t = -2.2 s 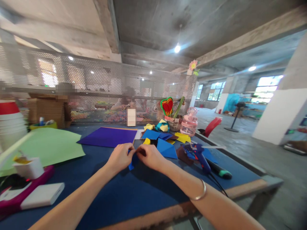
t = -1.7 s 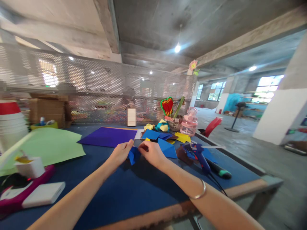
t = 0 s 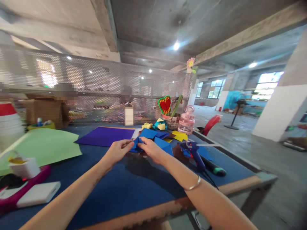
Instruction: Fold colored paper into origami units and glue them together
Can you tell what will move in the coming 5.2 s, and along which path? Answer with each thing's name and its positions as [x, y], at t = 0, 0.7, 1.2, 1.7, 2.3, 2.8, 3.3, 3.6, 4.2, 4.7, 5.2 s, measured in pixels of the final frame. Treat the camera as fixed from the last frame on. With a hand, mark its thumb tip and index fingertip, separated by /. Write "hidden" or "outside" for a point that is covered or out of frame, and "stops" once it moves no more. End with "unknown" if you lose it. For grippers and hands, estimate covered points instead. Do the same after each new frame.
blue folded origami unit: [136, 144] [151, 133] [148, 135] [144, 139] [142, 143] [142, 143] [141, 143] [141, 143] [139, 142] stops
yellow folded origami unit: [144, 143] [149, 144] [138, 137] [125, 136] [124, 137] [124, 138] [126, 138] [127, 139] [126, 140] [128, 141] [131, 142]
left hand: [134, 144]/[135, 142] [147, 142]/[145, 139] [129, 141]/[133, 135] [121, 140]/[124, 136] [123, 141]/[126, 137] [125, 141]/[128, 137] [125, 141]/[128, 137] [125, 143]/[129, 138] [123, 144]/[129, 138] [124, 146]/[131, 140] [127, 147]/[133, 141]
right hand: [136, 144]/[134, 142] [153, 129]/[155, 130] [147, 134]/[148, 131] [144, 138]/[140, 136] [143, 143]/[136, 140] [141, 146]/[135, 138] [136, 147]/[137, 133] [137, 146]/[137, 138] [135, 145]/[134, 138] stops

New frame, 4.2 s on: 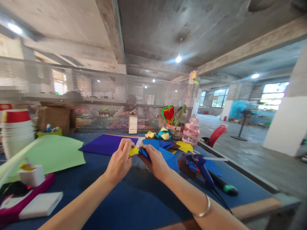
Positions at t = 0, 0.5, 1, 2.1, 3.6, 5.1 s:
left hand: [127, 154]/[134, 148] [128, 156]/[135, 150] [131, 157]/[138, 151] [127, 153]/[131, 143] [135, 163]/[136, 150] [129, 155]/[133, 153]
right hand: [140, 156]/[139, 148] [140, 156]/[138, 148] [139, 157]/[138, 149] [139, 161]/[143, 142] [148, 153]/[148, 148] [150, 152]/[150, 155]

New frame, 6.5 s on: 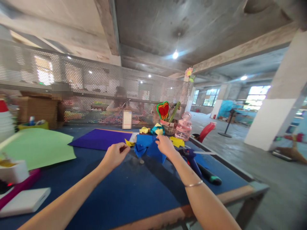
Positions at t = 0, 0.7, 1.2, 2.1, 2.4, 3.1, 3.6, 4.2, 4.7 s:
blue paper square: [156, 151] [138, 154] [139, 167] stops
left hand: [130, 148]/[129, 152] [133, 150]/[132, 151] [130, 148]/[130, 149] [130, 146]/[131, 153] [125, 138]/[124, 145] [132, 143]/[131, 147] [131, 143]/[130, 148] [124, 176]/[114, 186] unknown
right hand: [157, 141]/[156, 139] [148, 137]/[144, 137] [139, 141]/[138, 139] [132, 147]/[130, 147] [140, 138]/[127, 145] [140, 139]/[127, 142] [142, 137]/[128, 141] [147, 132]/[137, 138] [143, 135]/[134, 141]

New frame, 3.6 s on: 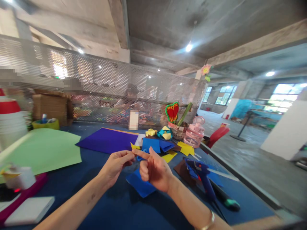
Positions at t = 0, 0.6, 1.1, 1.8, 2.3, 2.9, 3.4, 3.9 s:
blue paper square: [142, 183] [142, 183] [142, 183] [139, 164] [125, 150] [120, 150] [119, 149] [128, 159]
left hand: [137, 154]/[135, 158] [127, 198]/[116, 207] unknown
right hand: [149, 147]/[133, 151] [155, 143]/[143, 147] [150, 147]/[140, 150] [150, 148]/[145, 150] [141, 195]/[140, 197] [122, 179]/[123, 181] [153, 215]/[154, 216] outside

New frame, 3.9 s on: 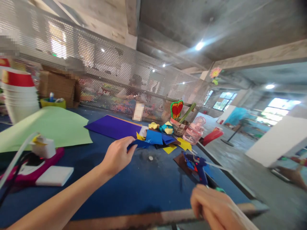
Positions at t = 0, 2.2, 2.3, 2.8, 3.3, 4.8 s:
blue paper square: [139, 144] [135, 140] [138, 139] [137, 155] [137, 155] [135, 164]
left hand: [135, 144]/[135, 143] [131, 141]/[131, 141] [131, 142]/[133, 143] [129, 162]/[135, 162] [115, 154]/[129, 152] [126, 169]/[133, 174]
right hand: [201, 203]/[195, 215] [173, 189]/[163, 168] [160, 173]/[156, 151] [143, 162]/[142, 165] [152, 154]/[157, 160] [142, 173]/[141, 175]

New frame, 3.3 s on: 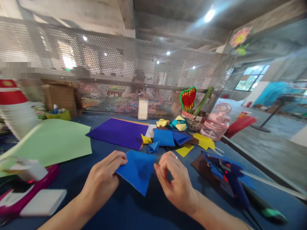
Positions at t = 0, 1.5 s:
blue paper square: [138, 170] [138, 180]
left hand: [112, 169]/[129, 165] [126, 188]/[136, 194]
right hand: [158, 167]/[165, 177] [148, 192]/[148, 194]

